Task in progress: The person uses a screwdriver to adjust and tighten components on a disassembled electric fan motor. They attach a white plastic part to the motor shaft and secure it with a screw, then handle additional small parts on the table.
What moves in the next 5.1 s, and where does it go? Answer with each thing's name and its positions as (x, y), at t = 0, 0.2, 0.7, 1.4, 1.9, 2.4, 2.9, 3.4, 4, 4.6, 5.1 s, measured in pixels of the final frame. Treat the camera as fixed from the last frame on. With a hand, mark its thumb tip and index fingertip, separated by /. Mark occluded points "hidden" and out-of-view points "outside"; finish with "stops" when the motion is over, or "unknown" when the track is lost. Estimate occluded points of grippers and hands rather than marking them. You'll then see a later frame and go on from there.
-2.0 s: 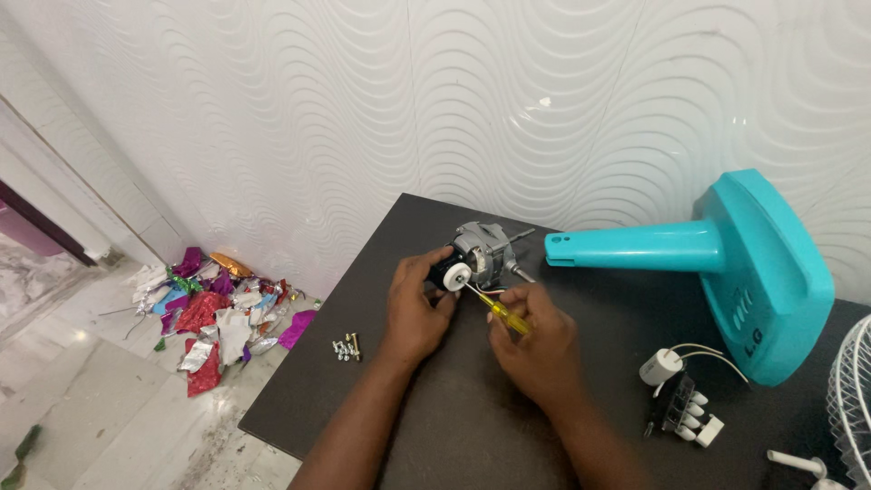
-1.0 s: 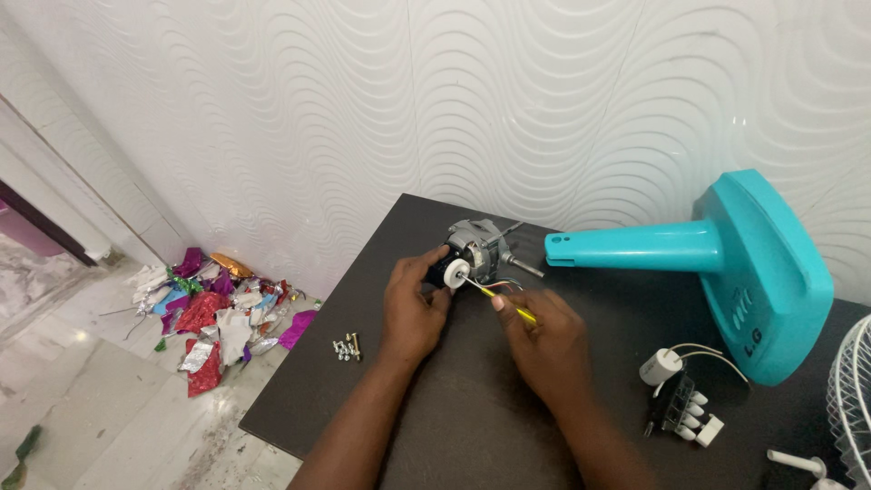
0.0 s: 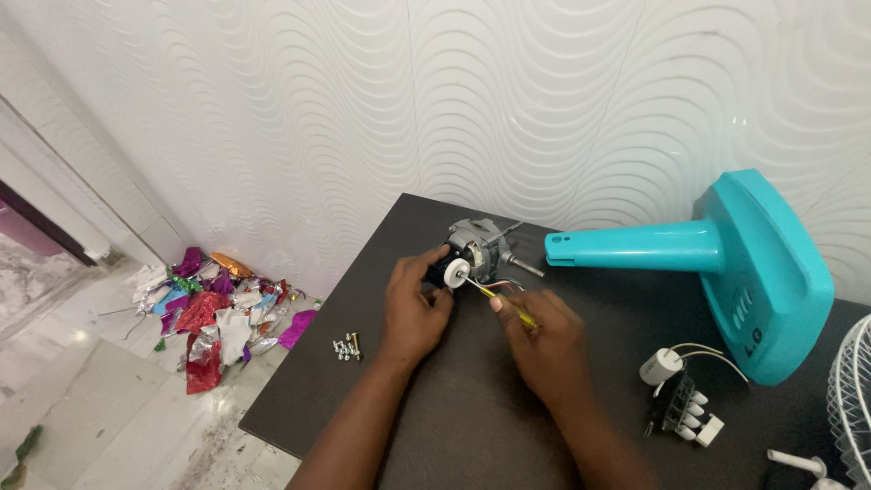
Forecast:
left hand: (446, 291)/(446, 246) (447, 291)/(445, 246) (447, 293)/(445, 248) (447, 293)/(447, 248) (441, 286)/(444, 249) (448, 271)/(447, 250) (443, 282)/(448, 250) (442, 267)/(446, 250) (445, 272)/(439, 261) stops

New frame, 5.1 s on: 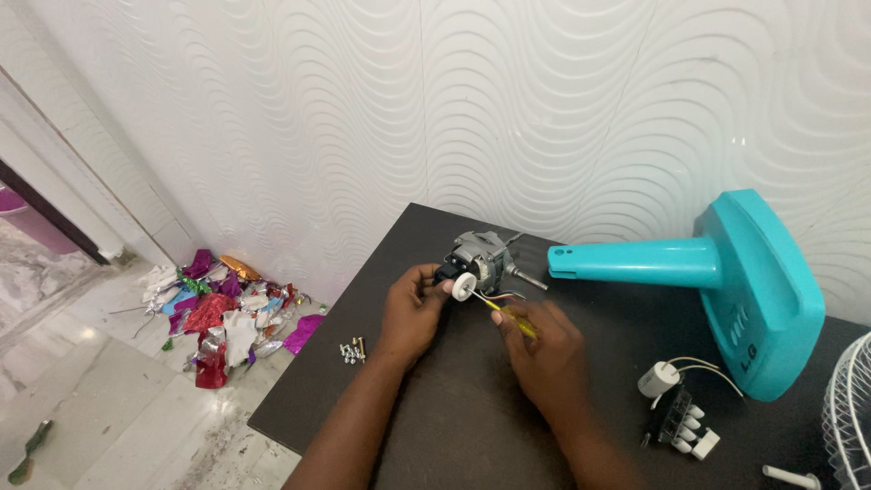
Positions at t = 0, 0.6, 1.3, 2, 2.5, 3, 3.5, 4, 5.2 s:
left hand: (452, 283)/(449, 273) (451, 282)/(448, 271) (450, 281)/(448, 272) (448, 270)/(437, 257) (451, 272)/(451, 264) stops

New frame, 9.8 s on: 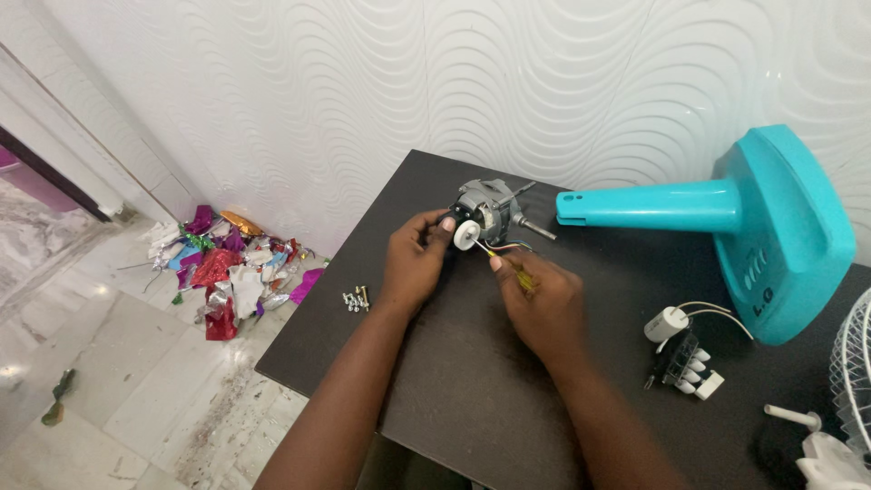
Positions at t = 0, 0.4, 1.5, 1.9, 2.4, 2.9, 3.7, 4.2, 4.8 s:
yellow-handled screwdriver: (508, 268) (517, 269) (512, 266) (505, 276) (511, 262) (514, 266) (512, 261) (508, 272) (528, 255)
right hand: (494, 262)/(503, 257) (506, 262)/(517, 260) (499, 264)/(509, 256) (494, 275)/(506, 269) (497, 264)/(507, 253) (505, 264)/(515, 257) (500, 261)/(511, 252) (497, 272)/(511, 266) (518, 253)/(529, 250)

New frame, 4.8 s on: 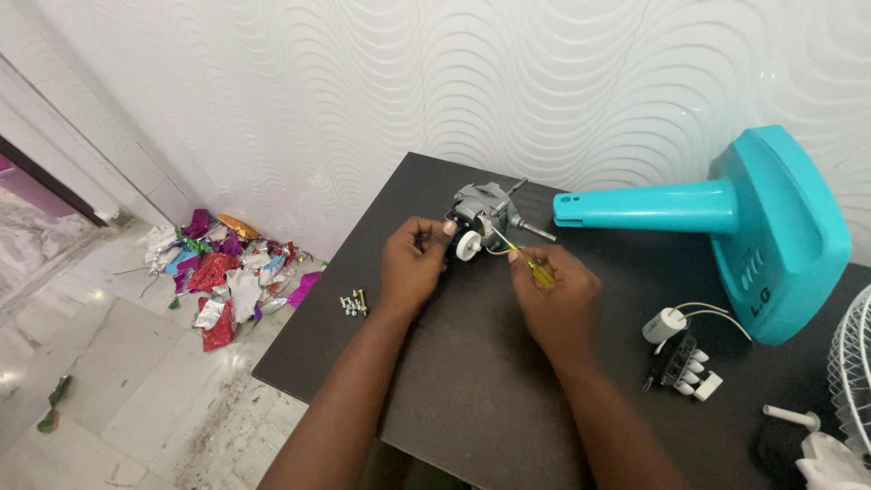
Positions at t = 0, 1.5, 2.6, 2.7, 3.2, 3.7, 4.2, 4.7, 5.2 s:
grey metal fan motor with white wheel: (482, 214) (478, 215) (464, 224) (464, 224) (466, 228) (463, 228) (464, 228) (465, 229) (473, 232)
yellow-handled screwdriver: (525, 257) (539, 255) (532, 257) (531, 259) (539, 267) (533, 274) (528, 280) (550, 281) (550, 281)
left hand: (453, 223)/(447, 235) (467, 234)/(447, 240) (442, 221)/(415, 203) (450, 228)/(421, 197) (473, 237)/(437, 212) (479, 240)/(436, 230) (479, 236)/(437, 232) (480, 236)/(439, 234) (482, 244)/(450, 233)
right hand: (515, 255)/(526, 253) (529, 249)/(540, 252) (521, 255)/(532, 256) (521, 257)/(534, 255) (529, 271)/(544, 265) (522, 280)/(540, 267) (533, 260)/(546, 270) (553, 268)/(558, 265) (587, 312)/(587, 293)

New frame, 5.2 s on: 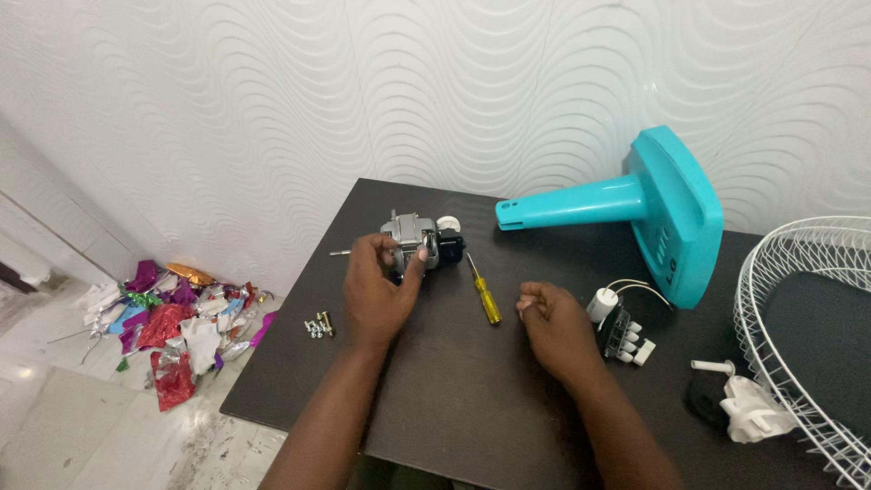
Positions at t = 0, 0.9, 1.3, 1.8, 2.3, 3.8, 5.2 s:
white plastic pin with round head: (713, 366) (713, 366) (713, 366) (713, 366) (713, 366) (724, 358) (674, 351)
left hand: (423, 253)/(394, 247) (534, 283)/(535, 272) (535, 287)/(538, 275) (549, 307)/(552, 298) (573, 331)/(583, 318) (583, 336)/(593, 318) (583, 333)/(590, 316)
right hand: (526, 304)/(525, 287) (539, 289)/(532, 284) (541, 321)/(536, 298) (564, 349)/(565, 335) (623, 351)/(632, 339) (662, 363)/(690, 350) (664, 367)/(681, 354)

